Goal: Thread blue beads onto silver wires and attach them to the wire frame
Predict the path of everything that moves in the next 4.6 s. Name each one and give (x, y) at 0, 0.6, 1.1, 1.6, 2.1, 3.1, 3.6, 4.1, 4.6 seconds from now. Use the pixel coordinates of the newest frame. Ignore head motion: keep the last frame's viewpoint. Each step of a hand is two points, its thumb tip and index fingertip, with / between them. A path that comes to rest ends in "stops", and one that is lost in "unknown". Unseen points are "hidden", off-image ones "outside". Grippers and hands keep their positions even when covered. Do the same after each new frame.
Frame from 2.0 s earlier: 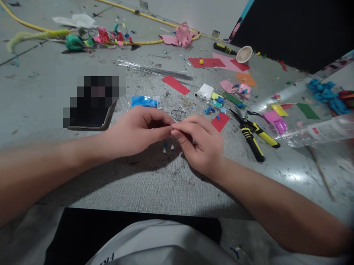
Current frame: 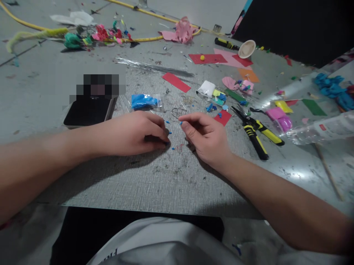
small blue clay bead: hidden (174, 129) (177, 133) (177, 135) (176, 133) (178, 137) (178, 142) stops
small blue clay bead: (182, 123) (186, 134) (182, 136) (181, 136) (182, 136) hidden hidden hidden hidden
left hand: (163, 144)/(168, 148) (181, 135)/(175, 134) (189, 141)/(177, 136) (188, 145)/(172, 136) (186, 142)/(168, 136) (183, 143)/(174, 139) (185, 149)/(172, 148) (184, 149)/(176, 148) (183, 149)/(173, 147)
right hand: (180, 123)/(179, 123) (185, 135)/(178, 151) (182, 140)/(174, 156) (182, 139)/(171, 156) (183, 140)/(183, 153) (181, 139)/(185, 156) (180, 145)/(185, 159) (179, 149)/(185, 160) (178, 147)/(183, 158)

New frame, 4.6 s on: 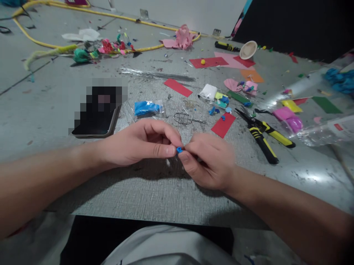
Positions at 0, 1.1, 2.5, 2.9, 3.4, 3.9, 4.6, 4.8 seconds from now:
small blue clay bead: (180, 149) (179, 149) hidden (165, 151) stops
small blue clay bead: hidden hidden hidden hidden (170, 127) (173, 120) stops
left hand: (185, 156)/(175, 154) (183, 158)/(183, 157) (167, 129)/(167, 134) (178, 138)/(174, 141) (165, 131)/(166, 131) (171, 127)/(169, 124) (180, 139)/(175, 148) (176, 144)/(171, 152)
right hand: (180, 154)/(186, 164) (178, 156)/(188, 167) (179, 137)/(179, 140) (178, 139)/(174, 142) (191, 126)/(191, 137) (180, 135)/(175, 138) (177, 146)/(167, 145) (173, 148)/(171, 148)

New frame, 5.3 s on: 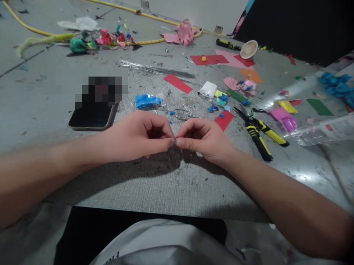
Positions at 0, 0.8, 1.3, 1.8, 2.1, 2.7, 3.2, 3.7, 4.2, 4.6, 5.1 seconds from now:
racket-shaped silver wire frame: (185, 115) (185, 115) (185, 115) (185, 115) (185, 115) (185, 115) (185, 115) (185, 115) (185, 114) (181, 125) (176, 131)
small blue clay bead: (165, 145) (165, 145) (170, 134) (174, 138) (174, 140) (174, 141) (178, 144) (177, 142) (172, 126) (173, 122) (175, 130)
left hand: (174, 144)/(167, 148) (160, 145)/(168, 151) (172, 142)/(168, 136) (181, 148)/(166, 142) (180, 151)/(165, 144) (180, 152)/(166, 145) (184, 152)/(173, 149) (181, 152)/(176, 149) (175, 132)/(170, 130) (172, 122)/(174, 120) (172, 129)/(176, 132)
right hand: (171, 144)/(176, 141) (173, 139)/(176, 141) (178, 138)/(180, 142) (178, 145)/(174, 145) (177, 147)/(173, 148) (175, 146)/(175, 148) (175, 152)/(190, 165) (171, 154)/(185, 160) (196, 116)/(196, 118) (189, 121)/(188, 125) (184, 128)/(182, 132)

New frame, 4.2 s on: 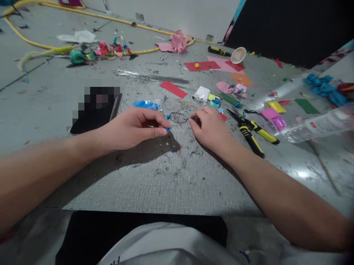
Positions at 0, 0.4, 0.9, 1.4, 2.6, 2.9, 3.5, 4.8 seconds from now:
racket-shaped silver wire frame: (181, 118) (177, 128) (172, 133) (170, 133) (164, 133) stops
left hand: (171, 135)/(167, 133) (169, 126)/(171, 124) (169, 132)/(173, 135) (173, 137)/(173, 135) (174, 136)/(174, 128) (176, 135)/(177, 131) (177, 135)/(177, 133) (177, 138)/(178, 127)
right hand: (191, 119)/(191, 121) (185, 124)/(184, 128) (180, 131)/(178, 135) (179, 131)/(179, 135) (177, 134)/(174, 131) (176, 136)/(174, 137) stops

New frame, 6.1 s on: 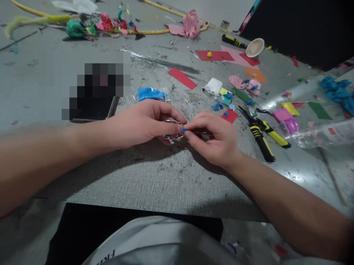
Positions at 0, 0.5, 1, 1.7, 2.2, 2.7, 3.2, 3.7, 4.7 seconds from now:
racket-shaped silver wire frame: (175, 130) (176, 128) (177, 127) (186, 109) (187, 106) (188, 101) (180, 107) (176, 111) (176, 115)
small blue clay bead: (184, 131) (185, 130) (185, 129) (198, 114) (198, 111) (199, 107) (193, 113) (190, 116) (190, 118)
left hand: (190, 132)/(188, 128) (189, 134)/(189, 128) (189, 133)/(189, 127) (173, 128)/(175, 119) unknown
right hand: (185, 133)/(184, 135) (186, 133)/(188, 133) (186, 132)/(186, 131) (202, 116)/(200, 124) (202, 111)/(203, 122) (202, 110)/(202, 119) (199, 114)/(196, 121) (194, 117)/(193, 126) (196, 119)/(194, 126)

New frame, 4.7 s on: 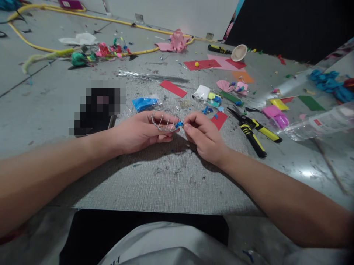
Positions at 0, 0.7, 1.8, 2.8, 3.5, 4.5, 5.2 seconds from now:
left hand: (179, 129)/(177, 125) (175, 134)/(175, 123) (177, 130)/(172, 123) (181, 130)/(176, 132) (176, 128)/(173, 129) (175, 132)/(173, 129) (164, 129)/(170, 126)
right hand: (183, 124)/(184, 131) (184, 125)/(185, 131) (181, 129)/(178, 128) (184, 127)/(178, 126) (183, 129)/(177, 128) (182, 135)/(176, 128) (185, 133)/(179, 127)

